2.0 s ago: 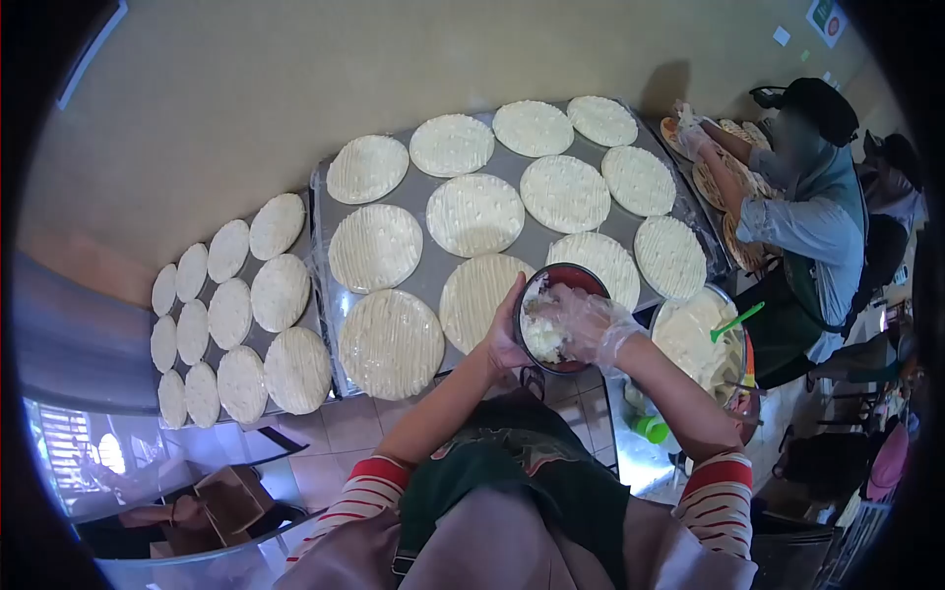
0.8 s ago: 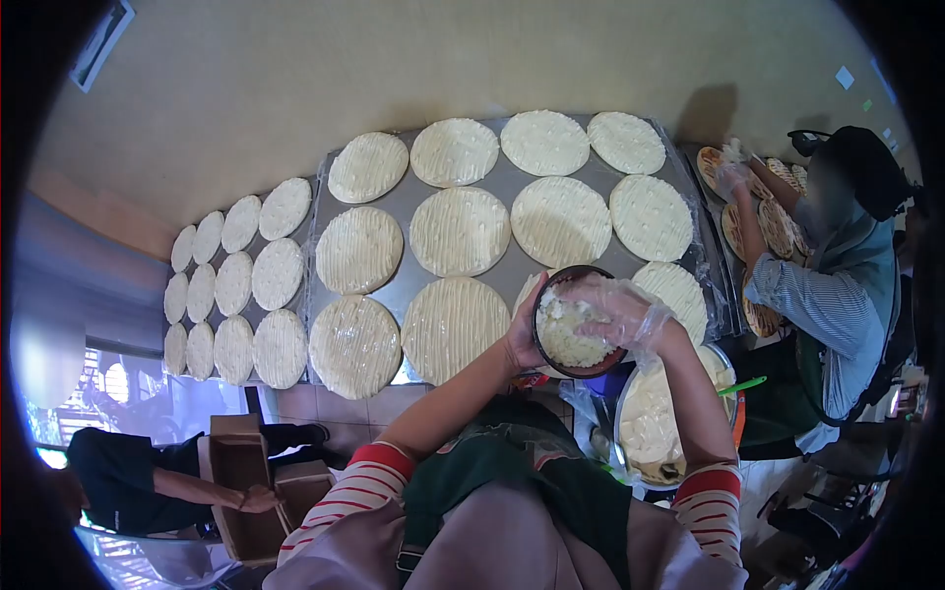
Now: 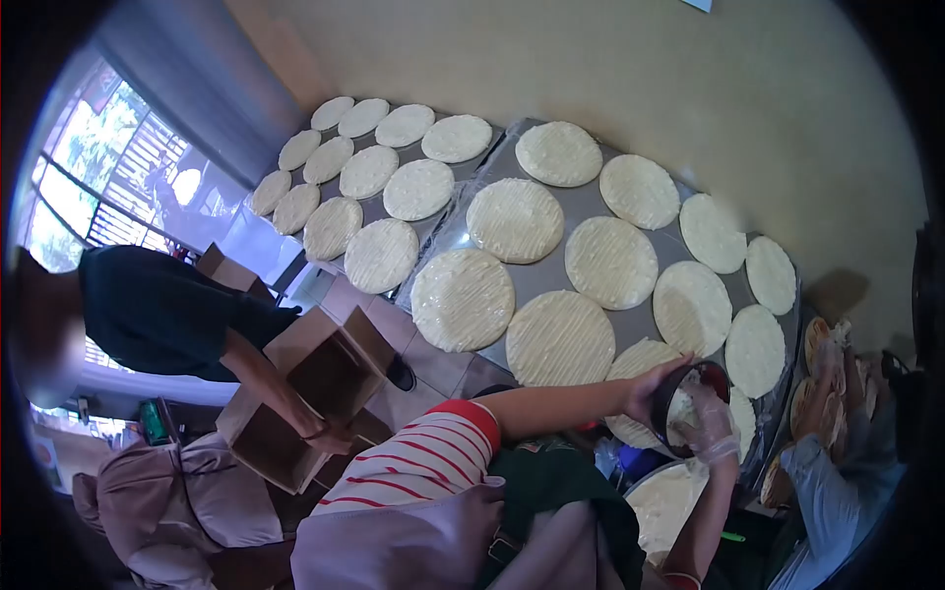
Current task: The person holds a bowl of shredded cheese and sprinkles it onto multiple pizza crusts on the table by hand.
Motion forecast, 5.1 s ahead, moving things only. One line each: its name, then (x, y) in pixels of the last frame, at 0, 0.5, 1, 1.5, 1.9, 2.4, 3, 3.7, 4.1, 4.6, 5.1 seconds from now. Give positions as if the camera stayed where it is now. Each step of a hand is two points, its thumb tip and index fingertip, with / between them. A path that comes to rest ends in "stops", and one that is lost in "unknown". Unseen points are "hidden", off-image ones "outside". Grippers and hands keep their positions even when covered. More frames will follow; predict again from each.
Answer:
red and black bowl of shredded cheese: (690, 407) (708, 399) (697, 380) (654, 355) (643, 358) (652, 377) (676, 399) (698, 430) (703, 435) (697, 395) hidden
left hand: (692, 352)/(712, 396) (706, 348)/(727, 386) (690, 331)/(717, 365) (638, 314)/(671, 336) (626, 312)/(661, 341) (640, 323)/(674, 360) (670, 345)/(695, 384) (705, 377)/(718, 421) (710, 385)/(721, 423) (693, 348)/(715, 382) unknown
right hand: (683, 413)/(685, 384) (748, 408)/(747, 390) (760, 426)/(761, 416) (739, 403)/(741, 402) (720, 414)/(720, 408) (712, 441)/(710, 431) (717, 466)/(714, 458) (706, 462)/(720, 441) (709, 437)/(711, 425) (731, 441)/(734, 434) (742, 416)/(739, 414)

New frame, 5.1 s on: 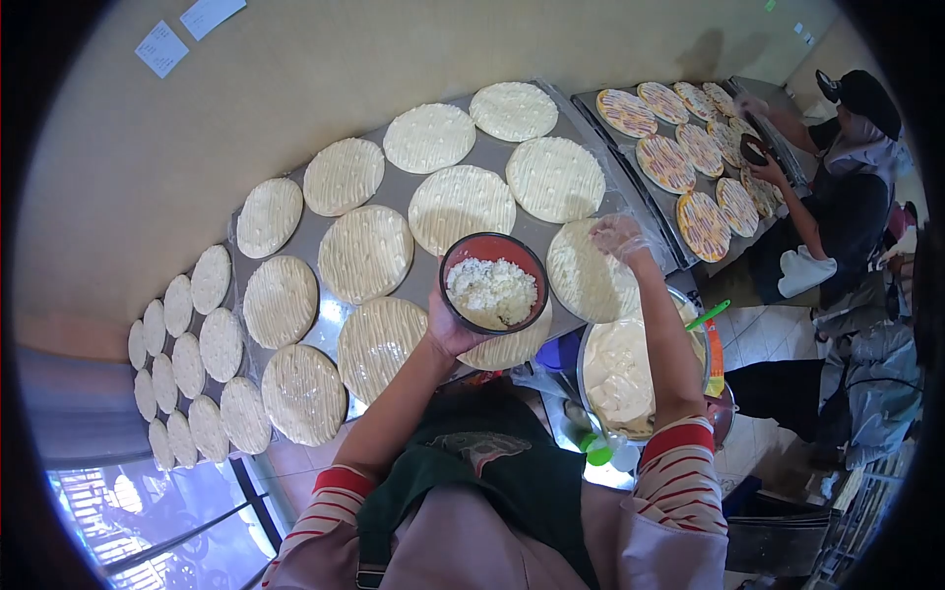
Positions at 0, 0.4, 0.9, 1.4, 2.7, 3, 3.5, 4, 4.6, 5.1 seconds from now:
red and black bowl of shredded cheese: hidden hidden hidden (500, 280) (527, 288) (516, 290) (529, 304) (468, 330) (389, 334) hidden
right hand: (595, 237)/(593, 237) (627, 248)/(627, 243) (630, 237)/(625, 235) (627, 236)/(627, 234) (603, 247)/(594, 239) (611, 243)/(609, 242) (520, 332)/(497, 308) (455, 351)/(440, 331) (507, 264)/(501, 257) (459, 284)/(451, 279)

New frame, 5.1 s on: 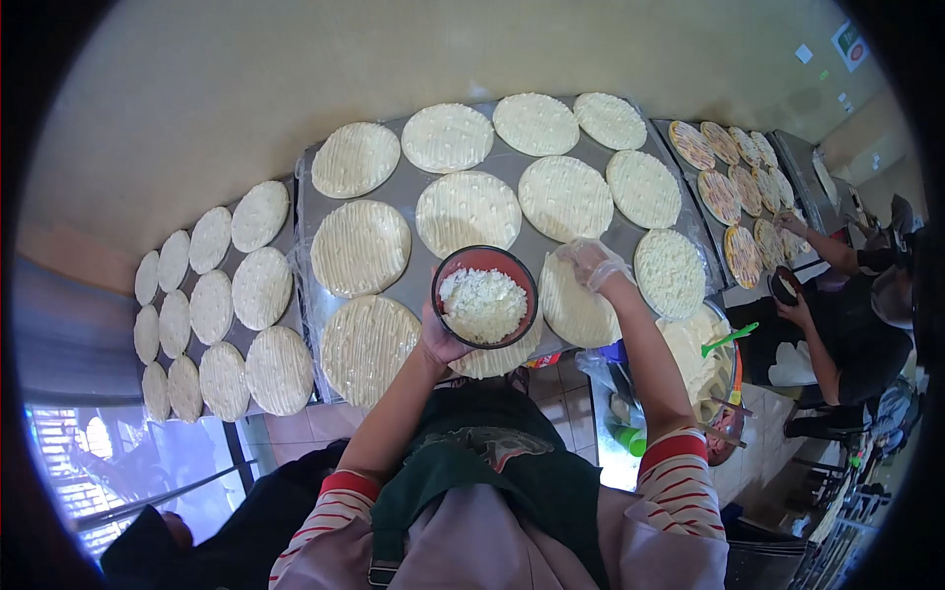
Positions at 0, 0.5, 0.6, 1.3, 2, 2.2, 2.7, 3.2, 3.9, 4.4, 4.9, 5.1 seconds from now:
red and black bowl of shredded cheese: hidden hidden hidden (511, 299) (546, 300) (564, 310) (562, 303) (506, 284) hidden hidden hidden (502, 279)
right hand: (569, 262)/(560, 256) (570, 297)/(558, 290) (572, 305)/(560, 298) (614, 328)/(600, 319) (634, 294)/(633, 284) (581, 321)/(574, 296) (588, 284)/(575, 272) (601, 291)/(595, 286) (616, 273)/(616, 272) (597, 261)/(593, 258) (627, 267)/(619, 261) (629, 276)/(624, 272)

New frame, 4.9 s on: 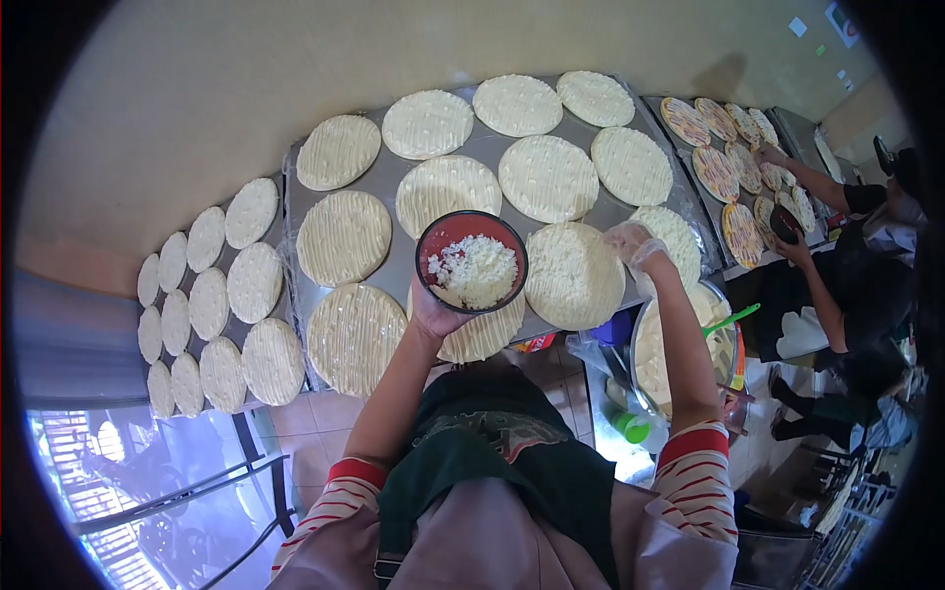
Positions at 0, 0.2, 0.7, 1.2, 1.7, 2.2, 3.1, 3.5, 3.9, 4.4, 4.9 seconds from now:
red and black bowl of shredded cheese: hidden (474, 261) (475, 262) (476, 264) (465, 274) (523, 234) (542, 190) (531, 199) (529, 209) (558, 208) (582, 197)
right hand: (614, 245)/(606, 240) (615, 255)/(610, 252) (610, 294)/(604, 287) (607, 252)/(602, 247) (458, 305)/(453, 287) (514, 222)/(508, 210) (624, 134)/(620, 133) (611, 146)/(606, 141) (624, 174)/(614, 169) (650, 189)/(645, 187) (668, 172)/(665, 171)

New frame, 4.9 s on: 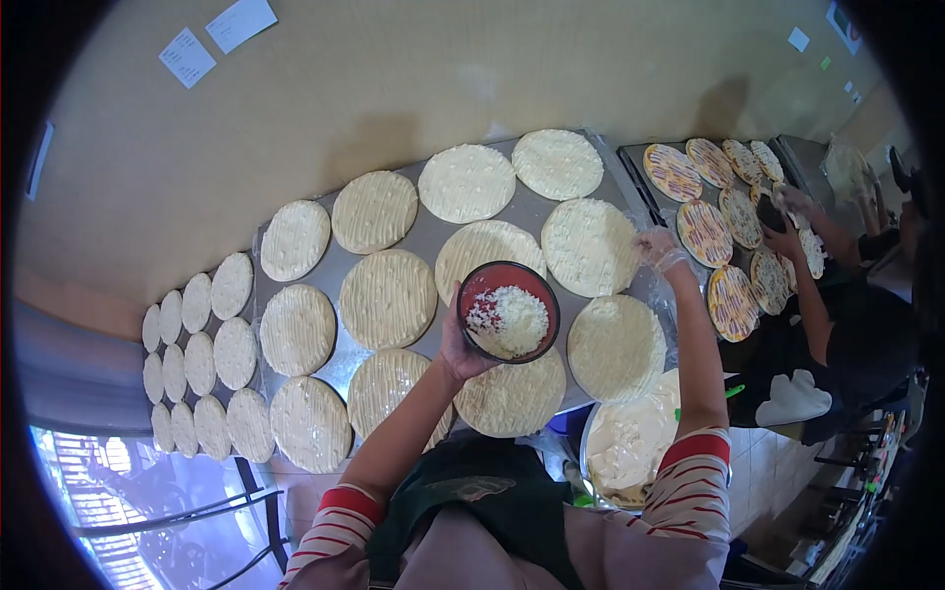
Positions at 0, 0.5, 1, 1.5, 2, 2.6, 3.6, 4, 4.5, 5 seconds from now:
red and black bowl of shredded cheese: (499, 315) (528, 300) (538, 299) (548, 297) (512, 289) (497, 288) (510, 297) (512, 318) (476, 319) (439, 331)
right hand: (636, 249)/(634, 246) (629, 215)/(623, 209) (535, 322)/(523, 306) (552, 291)/(543, 280) (605, 236)/(602, 236) (610, 223)/(611, 225) (613, 238)/(610, 232) (514, 337)/(505, 324) (567, 239)/(561, 231) (599, 252)/(595, 248)

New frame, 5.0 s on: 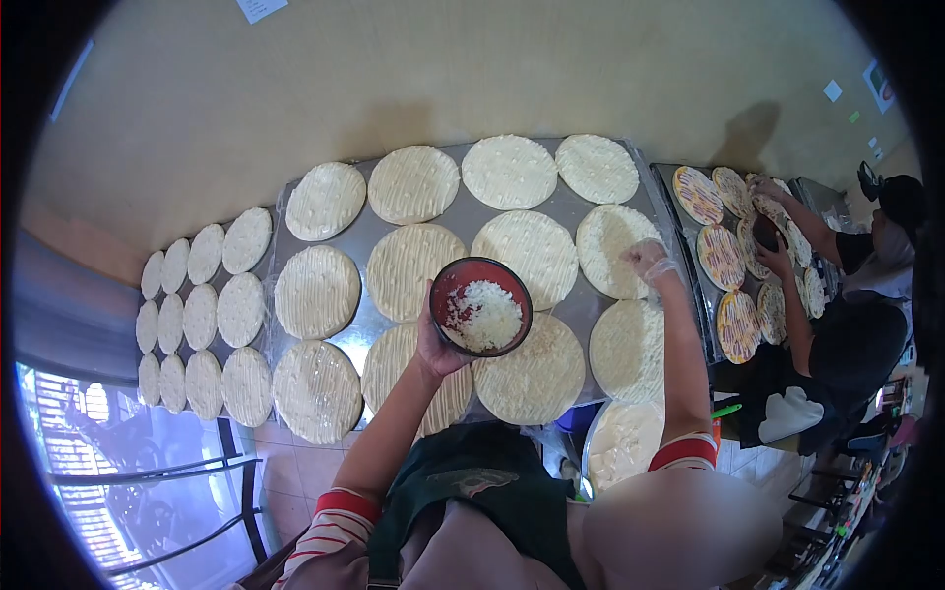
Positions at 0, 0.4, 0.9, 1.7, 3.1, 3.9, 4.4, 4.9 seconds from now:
red and black bowl of shredded cheese: (480, 307) (490, 314) (422, 327) (429, 309) hidden (420, 322) (445, 314) (455, 317)
left hand: (430, 284)/(486, 280) (436, 284)/(493, 285) (374, 292)/(433, 295) (382, 281)/(436, 280) unknown
right hand: (628, 257)/(625, 253) (529, 304)/(517, 289) (431, 341)/(420, 313) (468, 263)/(458, 254) (500, 269)/(491, 265) (560, 281)/(554, 278) (572, 234)/(566, 234) (469, 345)/(455, 317)

